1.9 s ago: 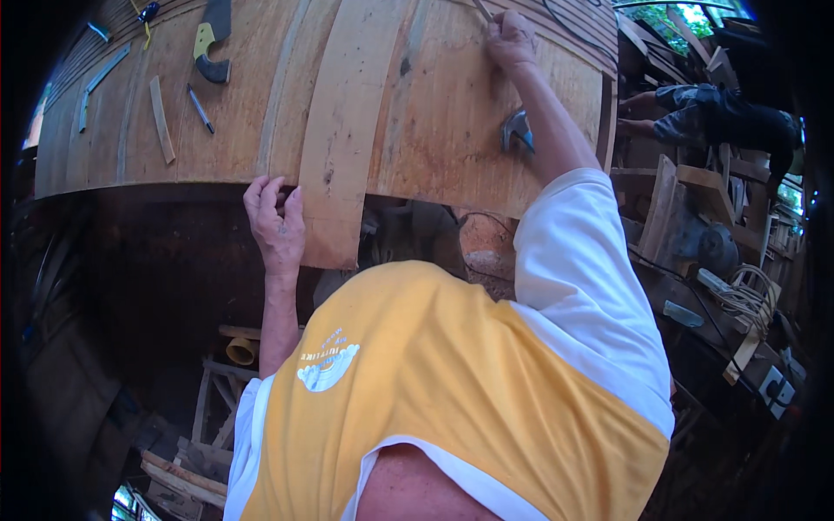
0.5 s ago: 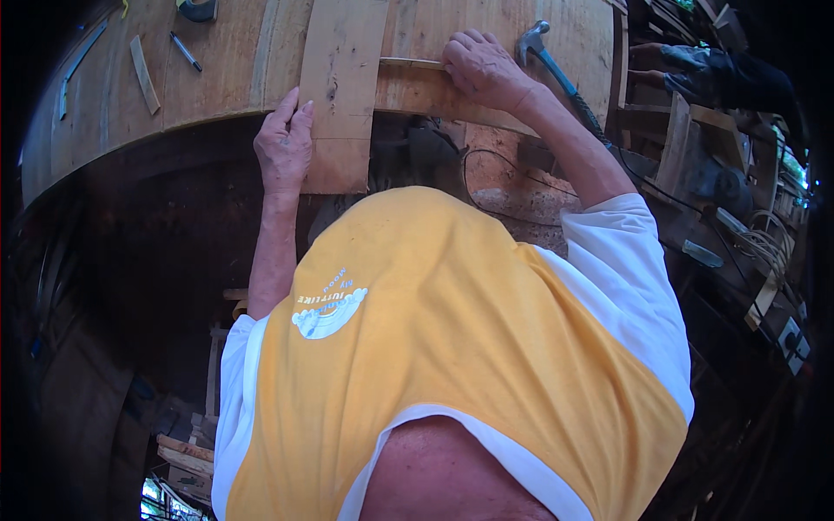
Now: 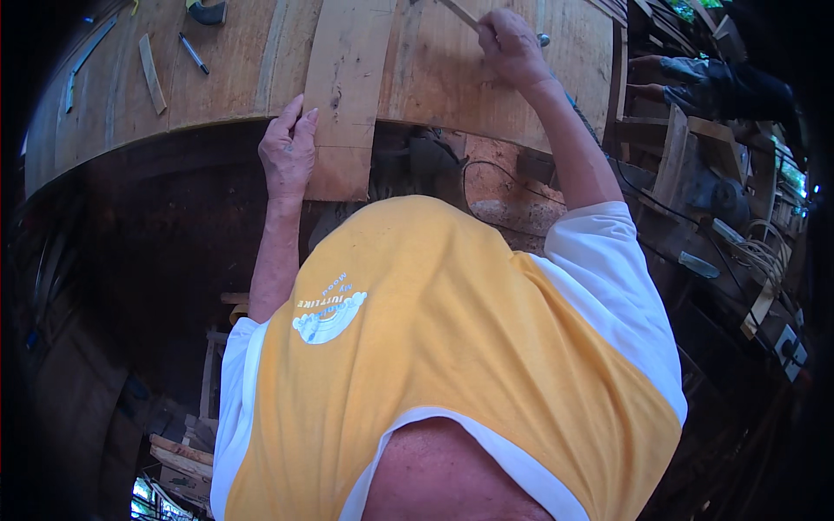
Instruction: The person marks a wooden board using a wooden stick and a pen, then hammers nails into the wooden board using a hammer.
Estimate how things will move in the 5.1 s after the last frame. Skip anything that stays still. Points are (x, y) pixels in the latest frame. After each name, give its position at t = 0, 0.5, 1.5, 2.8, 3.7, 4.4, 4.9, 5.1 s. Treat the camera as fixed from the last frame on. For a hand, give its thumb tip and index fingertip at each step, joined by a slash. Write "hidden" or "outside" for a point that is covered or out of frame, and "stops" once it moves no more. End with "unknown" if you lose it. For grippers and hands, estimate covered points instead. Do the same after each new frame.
thin wooden stick: (470, 21) (491, 10) stops
claw hammer with teal handle: (569, 99) (556, 88) (323, 163) (269, 162) (171, 258) (353, 123) (576, 50) (574, 7)
left hand: (312, 112)/(299, 97) (316, 108)/(302, 95) (318, 108)/(307, 94) (329, 112)/(317, 123) (329, 114)/(318, 123) (327, 112)/(317, 121) (323, 119)/(311, 133) (321, 121)/(308, 138)
right hand: (479, 33)/(483, 25) (562, 117)/(581, 110) (452, 132)/(455, 144) (424, 106)/(439, 119) (446, 105)/(452, 123) (433, 125)/(448, 136) (575, 87)/(584, 101) (543, 41)/(562, 39)

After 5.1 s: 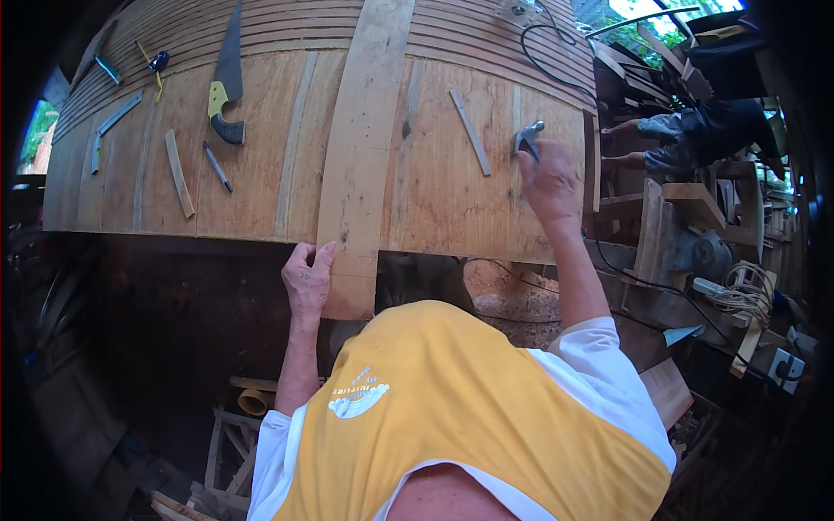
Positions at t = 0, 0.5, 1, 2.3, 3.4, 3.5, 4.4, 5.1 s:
thin wooden stick: (470, 132) (454, 107) (448, 97) (436, 63) (435, 64) (435, 65) (417, 209) (418, 208)
claw hammer with teal handle: (533, 151) (515, 106) stops
right hand: (520, 156)/(536, 150) (465, 104)/(467, 95) (463, 114)/(466, 107) (444, 72)/(449, 68) (441, 70)/(447, 67) (442, 71)/(448, 68) (430, 208)/(435, 203) (428, 206)/(435, 202)

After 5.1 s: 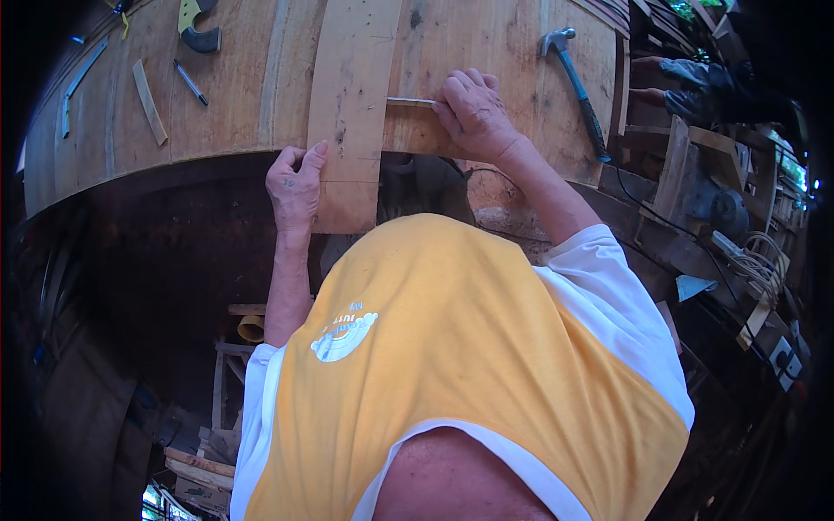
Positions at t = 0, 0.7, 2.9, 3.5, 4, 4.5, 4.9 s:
thin wooden stick: (429, 103) (425, 102) (478, 96) stops
claw hammer with teal handle: (580, 91) (580, 91) (570, 56) outside outside (302, 58) (295, 97)
right hand: (439, 104)/(447, 101) (430, 104)/(440, 99) (578, 75)/(591, 84) outside outside (350, 32)/(377, 20) (346, 68)/(370, 46)

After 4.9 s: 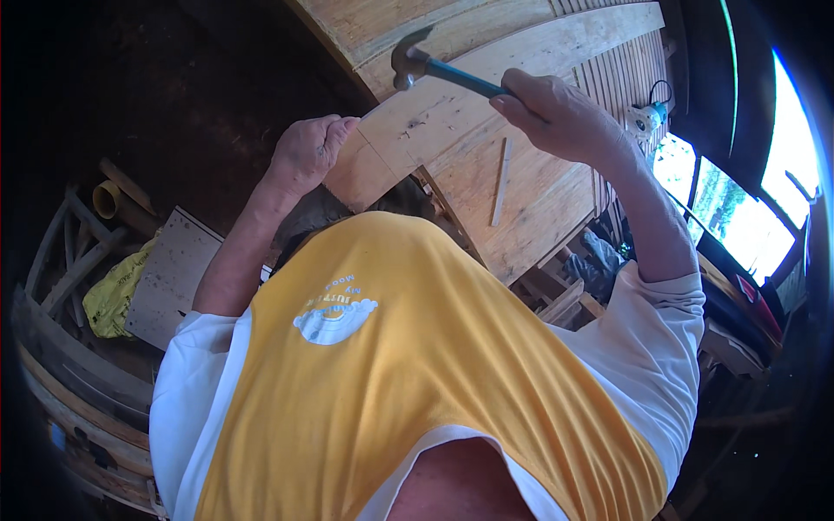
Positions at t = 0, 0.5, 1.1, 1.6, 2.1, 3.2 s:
claw hammer with teal handle: (469, 81) (473, 94) (462, 195) (455, 175) (519, 143) (498, 17)
left hand: (353, 121)/(348, 129) (355, 120)/(350, 130) (400, 141)/(407, 134) (400, 136)/(402, 139) (400, 135)/(397, 137) (402, 132)/(396, 133)
right hand: (499, 101)/(519, 105) (490, 123)/(513, 121) (444, 218)/(449, 229) (446, 193)/(449, 206) (503, 162)/(492, 174) (490, 177)/(508, 178)

